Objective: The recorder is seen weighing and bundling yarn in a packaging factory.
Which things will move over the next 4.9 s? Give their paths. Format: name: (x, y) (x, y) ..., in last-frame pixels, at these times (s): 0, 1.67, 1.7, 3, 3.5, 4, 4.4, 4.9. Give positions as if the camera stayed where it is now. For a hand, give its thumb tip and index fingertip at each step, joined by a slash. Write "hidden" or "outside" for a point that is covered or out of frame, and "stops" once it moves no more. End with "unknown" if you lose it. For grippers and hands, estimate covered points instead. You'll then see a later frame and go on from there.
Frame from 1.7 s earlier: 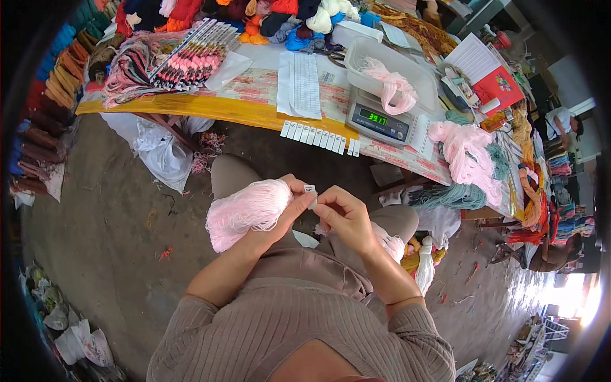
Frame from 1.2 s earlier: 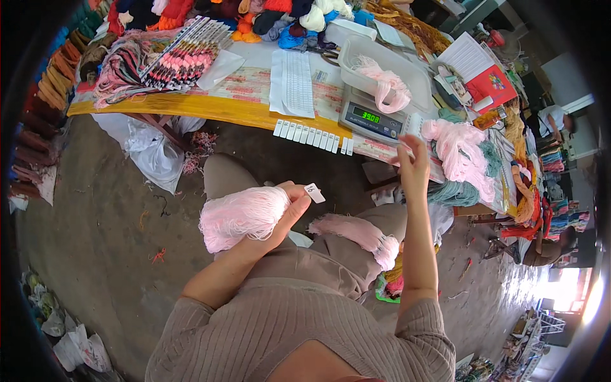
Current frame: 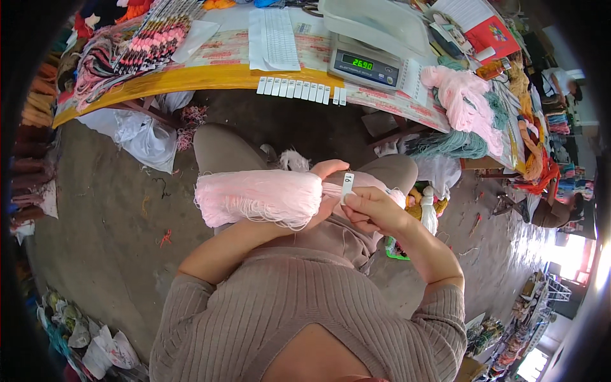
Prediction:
large pink yarn bundle: (260, 197) (239, 180) (238, 181) (251, 176) (253, 176) (253, 176) (260, 190) (254, 184)
small pink yarn skein: (368, 183) (345, 173) (344, 174) (358, 181) (358, 181) (358, 181) hidden hidden
left hand: (337, 200)/(345, 176) (247, 133)/(254, 126) (247, 128)/(252, 124) (294, 185)/(293, 175) (296, 179)/(297, 169) (283, 176)/(295, 172) (256, 199)/(259, 194) (156, 183)/(161, 183)
right hand: (351, 197)/(350, 214) (455, 235)/(457, 231) (447, 236)/(452, 232) (306, 189)/(298, 201) (312, 186)/(307, 189) (326, 176)/(313, 178) (342, 181)/(335, 194) (429, 162)/(423, 167)

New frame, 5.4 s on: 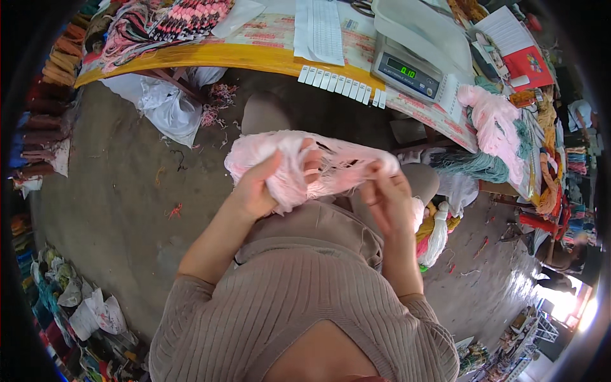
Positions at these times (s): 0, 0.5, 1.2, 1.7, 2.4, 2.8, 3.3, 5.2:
large pink yarn bundle: (291, 166) (302, 158) (318, 163) (316, 162) (321, 174) (315, 182) (296, 180) (177, 166)
left hand: (274, 150)/(305, 143) (342, 197)/(331, 190) (375, 191)/(385, 160) (374, 187)/(375, 169) (344, 225)/(357, 198) (176, 149)/(173, 165) (111, 146)/(114, 155) (128, 165)/(133, 167)
right hand: (384, 169)/(373, 165) (340, 190)/(329, 188) (370, 197)/(366, 188) (383, 194)/(380, 189) (417, 201)/(402, 206) (478, 210)/(475, 211) (505, 216)/(502, 218) unknown

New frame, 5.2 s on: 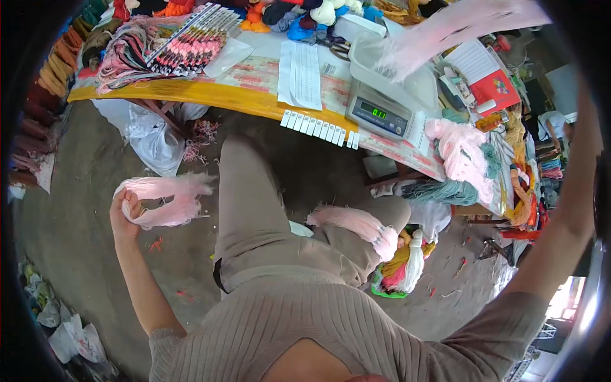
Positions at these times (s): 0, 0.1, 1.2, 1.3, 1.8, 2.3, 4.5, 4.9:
large pink yarn bundle: (167, 199) (163, 200) (250, 192) (249, 191) (258, 179) (262, 167) (181, 268) (190, 224)
small pink yarn skein: hidden (439, 29) (396, 77) (396, 77) (392, 74) (368, 88) (446, 22) (395, 76)
left hand: (120, 193)/(125, 195) (117, 192)/(126, 179) (297, 183)/(311, 181) (294, 181)/(309, 182) (317, 162)/(342, 152) (349, 126)/(362, 138) (165, 228)/(165, 230) (176, 223)/(179, 226)

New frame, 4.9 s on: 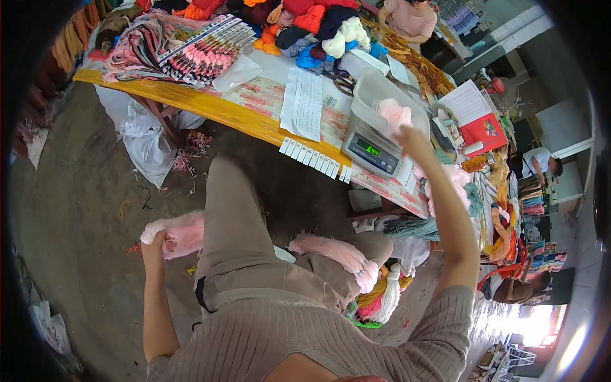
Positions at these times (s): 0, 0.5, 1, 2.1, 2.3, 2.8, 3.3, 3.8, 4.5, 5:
large pink yarn bundle: (177, 234) (245, 212) (245, 213) (256, 216) (259, 216) (263, 194) (267, 188) (261, 190) stops
small pink yarn skein: (394, 115) (404, 124) (404, 124) (404, 124) (404, 124) (400, 122) (384, 136) (380, 137) stops
white number label: (347, 175) (347, 175) (347, 175) (324, 193) (318, 216) (343, 146) (350, 129) (344, 126) (348, 133) (354, 136)
left hand: (163, 230)/(166, 234) (286, 203)/(302, 202) (284, 198)/(305, 205) (315, 212)/(319, 196) (313, 221)/(310, 216) (346, 184)/(337, 154) (362, 168)/(345, 137) (353, 162)/(340, 134) (354, 165)/(344, 139) (358, 171)/(351, 139)
right hand: (395, 141)/(399, 136) (297, 223)/(293, 216) (302, 219)/(298, 222) (334, 202)/(333, 203) (330, 219)/(330, 212) (379, 143)/(390, 139) (371, 176)/(362, 180) (366, 176)/(361, 181) stops

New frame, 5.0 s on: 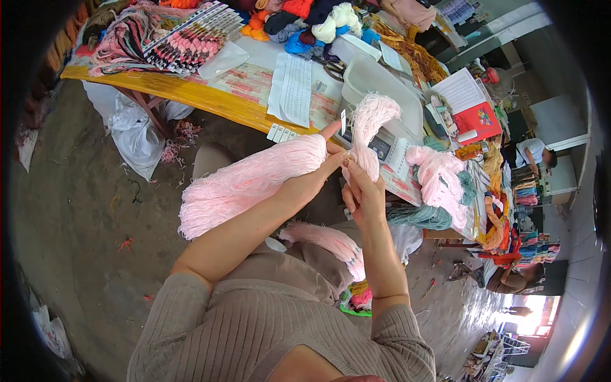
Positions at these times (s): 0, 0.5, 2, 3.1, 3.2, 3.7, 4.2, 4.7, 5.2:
large pink yarn bundle: (246, 181) (244, 182) (218, 204) (123, 223) (129, 206) (245, 225) (258, 230) (260, 233) (263, 237)
small pink yarn skein: (368, 126) (368, 124) (390, 111) (390, 111) (390, 111) (366, 169) (323, 240) (335, 234) (346, 240)
white number label: (343, 121) (329, 112) (269, 149) (59, 197) (132, 176) (314, 260) (342, 240) (334, 249) hidden
left hand: (347, 157)/(340, 125) (328, 139)/(323, 114) (268, 185)/(254, 152) (58, 203)/(65, 203) (121, 185)/(126, 183) (306, 258)/(306, 259) (326, 248)/(332, 231) (318, 256)/(313, 248) (321, 256)/(323, 249)
right hand: (352, 165)/(348, 164) (375, 153)/(370, 149) (323, 185)/(326, 160) (358, 182)/(360, 176) (375, 147)/(386, 136) (319, 247)/(328, 248) (329, 247)/(323, 252) (332, 253)/(334, 249) (341, 252)/(334, 261)

